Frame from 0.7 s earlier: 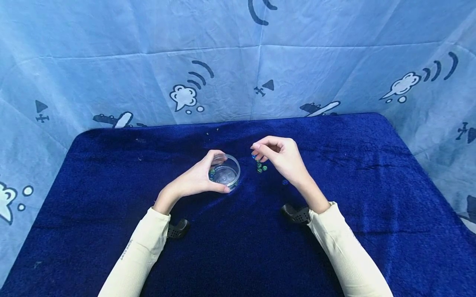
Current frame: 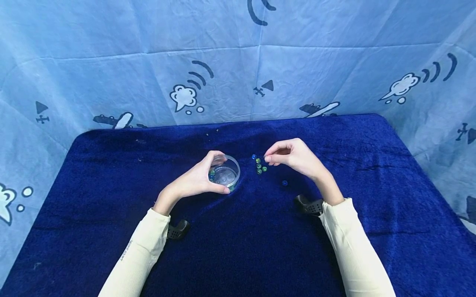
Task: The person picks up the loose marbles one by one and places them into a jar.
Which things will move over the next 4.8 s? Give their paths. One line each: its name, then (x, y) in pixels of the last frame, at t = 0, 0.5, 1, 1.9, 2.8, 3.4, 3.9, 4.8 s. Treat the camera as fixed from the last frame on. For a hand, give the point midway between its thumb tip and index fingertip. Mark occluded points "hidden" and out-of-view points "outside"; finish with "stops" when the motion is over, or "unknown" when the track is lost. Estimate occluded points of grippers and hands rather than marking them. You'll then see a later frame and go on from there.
blue glass marble: (285, 182) (285, 182) (286, 184) (277, 170) (253, 159) (239, 165) (232, 169) (231, 169)
right hand: (275, 159) (288, 176) (296, 184) (286, 169) (263, 159) (248, 164) (243, 169) (242, 169)

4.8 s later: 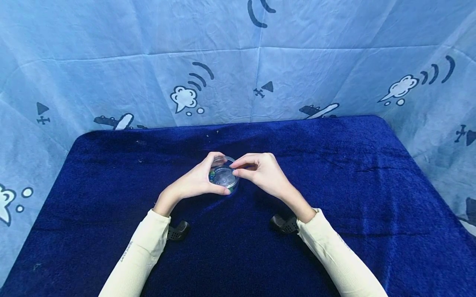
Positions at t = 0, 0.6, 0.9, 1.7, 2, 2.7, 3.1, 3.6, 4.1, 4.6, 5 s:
right hand: (242, 169) (242, 170) (242, 169) (245, 165) (248, 161) (256, 154) (258, 154) (259, 153) (261, 152) (264, 150) (268, 150)

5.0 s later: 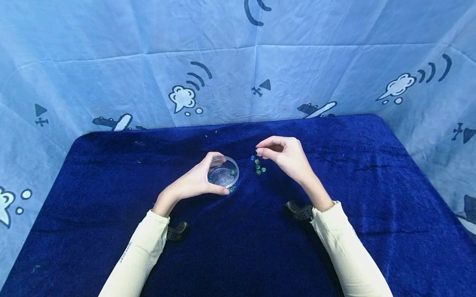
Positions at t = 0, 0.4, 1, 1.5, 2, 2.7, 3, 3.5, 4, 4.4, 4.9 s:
green glass marble: (263, 170) (263, 170) (263, 170) (263, 171) (263, 167) (254, 153) (242, 160) (235, 166) (233, 169) stops
right hand: (267, 149) (270, 154) (273, 167) (273, 171) (273, 167) (265, 152) (253, 159) (245, 165) (243, 168) stops

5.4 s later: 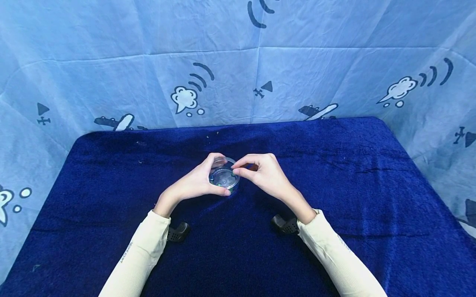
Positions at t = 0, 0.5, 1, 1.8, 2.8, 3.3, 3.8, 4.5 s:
green glass marble: (259, 174) (259, 174) (259, 174) (259, 174) (259, 173) (256, 172) (249, 161) (241, 164)
right hand: (243, 169) (245, 165) (252, 159) (262, 163) (267, 174) (266, 171) (259, 161) (252, 163)

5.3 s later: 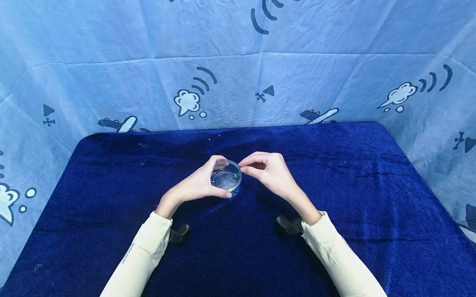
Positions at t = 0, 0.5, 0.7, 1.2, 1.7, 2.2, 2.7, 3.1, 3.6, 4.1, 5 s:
right hand: (250, 167) (248, 169) (247, 169) (247, 169) (247, 169) (246, 170) (247, 170) (249, 168) (258, 163) (267, 164) (271, 172)

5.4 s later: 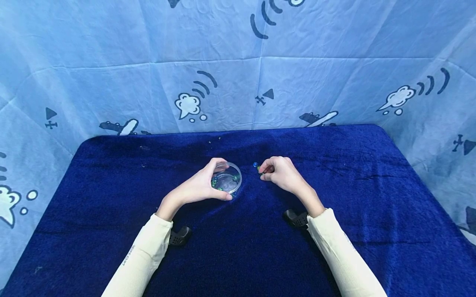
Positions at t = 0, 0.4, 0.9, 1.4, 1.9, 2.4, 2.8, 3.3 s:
green glass marble: (261, 174) (258, 175) (247, 170) (238, 172) stops
right hand: (271, 176) (268, 176) (257, 170) (248, 172) stops

